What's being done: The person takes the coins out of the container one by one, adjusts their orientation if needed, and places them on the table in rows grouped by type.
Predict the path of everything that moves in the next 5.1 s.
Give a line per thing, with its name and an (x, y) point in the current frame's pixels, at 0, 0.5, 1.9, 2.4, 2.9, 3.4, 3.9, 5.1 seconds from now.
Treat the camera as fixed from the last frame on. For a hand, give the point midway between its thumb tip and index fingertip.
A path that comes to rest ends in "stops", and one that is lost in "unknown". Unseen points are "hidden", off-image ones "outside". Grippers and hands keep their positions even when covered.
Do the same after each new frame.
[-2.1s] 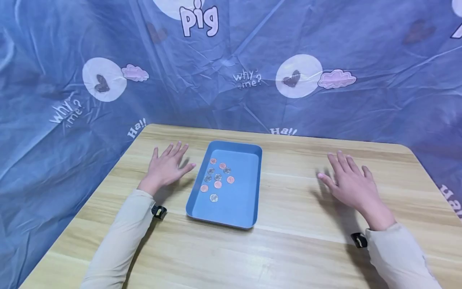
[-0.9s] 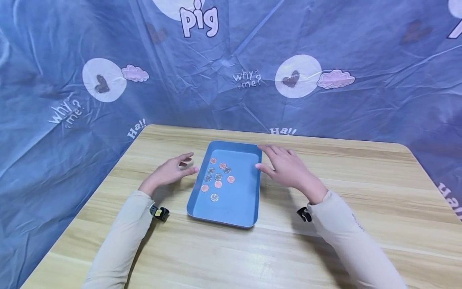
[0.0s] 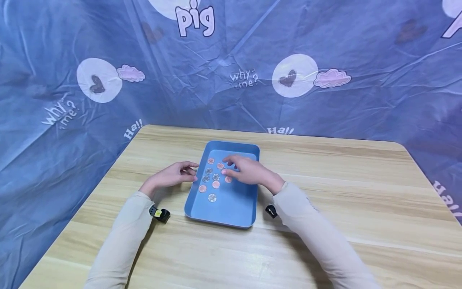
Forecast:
copper coin: (228, 179) hidden (229, 180) (229, 179) (229, 180) (228, 179) (235, 168) (268, 157)
right hand: (226, 167) (226, 177) (231, 182) (232, 183) (232, 183) (233, 181) (239, 172) (272, 158)

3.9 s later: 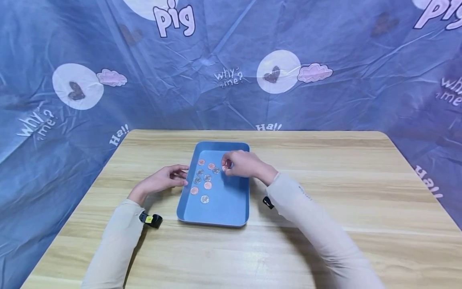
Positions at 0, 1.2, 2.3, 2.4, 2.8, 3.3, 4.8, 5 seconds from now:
copper coin: (224, 168) (257, 155) (267, 162) (267, 163) (267, 165) (266, 165) hidden hidden
right hand: (229, 171) (261, 156) (271, 163) (271, 164) (271, 166) (272, 167) (244, 171) (236, 175)

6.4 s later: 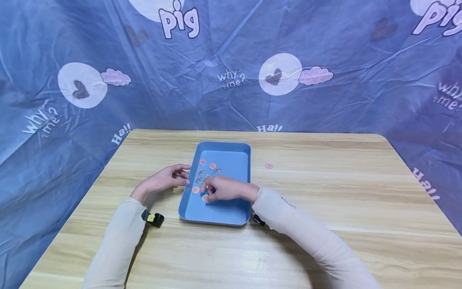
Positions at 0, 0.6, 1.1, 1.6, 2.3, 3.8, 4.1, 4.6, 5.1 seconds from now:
silver coin: (206, 198) (206, 198) (206, 198) (207, 199) (207, 200) (230, 177) (239, 174) (254, 169) (263, 174)
right hand: (207, 199) (208, 200) (209, 201) (210, 202) (211, 203) (236, 179) (245, 175) (259, 171) (269, 175)

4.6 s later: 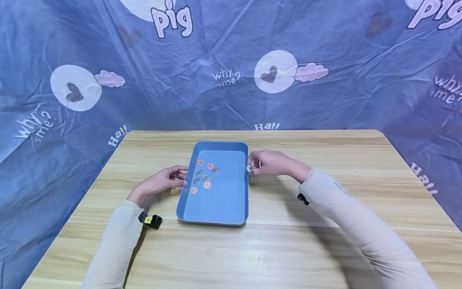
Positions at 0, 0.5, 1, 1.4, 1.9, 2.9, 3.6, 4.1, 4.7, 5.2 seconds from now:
silver coin: (250, 168) (260, 173) (266, 176) (267, 177) stops
right hand: (256, 169) (266, 174) (273, 178) (274, 180) (276, 181) (279, 173) (266, 163) (243, 166) (223, 172) (214, 174)

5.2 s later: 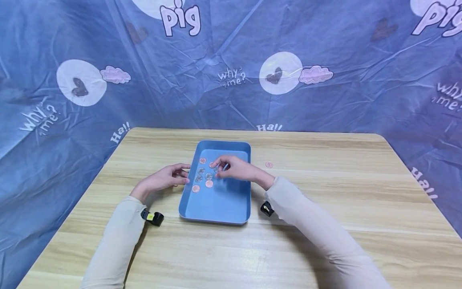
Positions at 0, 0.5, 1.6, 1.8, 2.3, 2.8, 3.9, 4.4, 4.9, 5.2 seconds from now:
right hand: (217, 173) (213, 181) (213, 186) (212, 186) (212, 187) (212, 189) (214, 194) stops

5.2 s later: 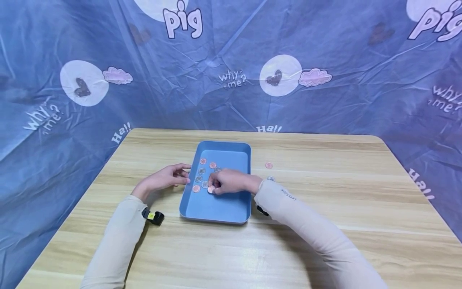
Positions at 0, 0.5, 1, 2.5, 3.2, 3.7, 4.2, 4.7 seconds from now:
copper coin: (212, 189) (214, 183) (226, 171) (268, 155) (276, 162) (277, 165) stops
right hand: (215, 192) (219, 185) (231, 172) (274, 158) (283, 164) stops

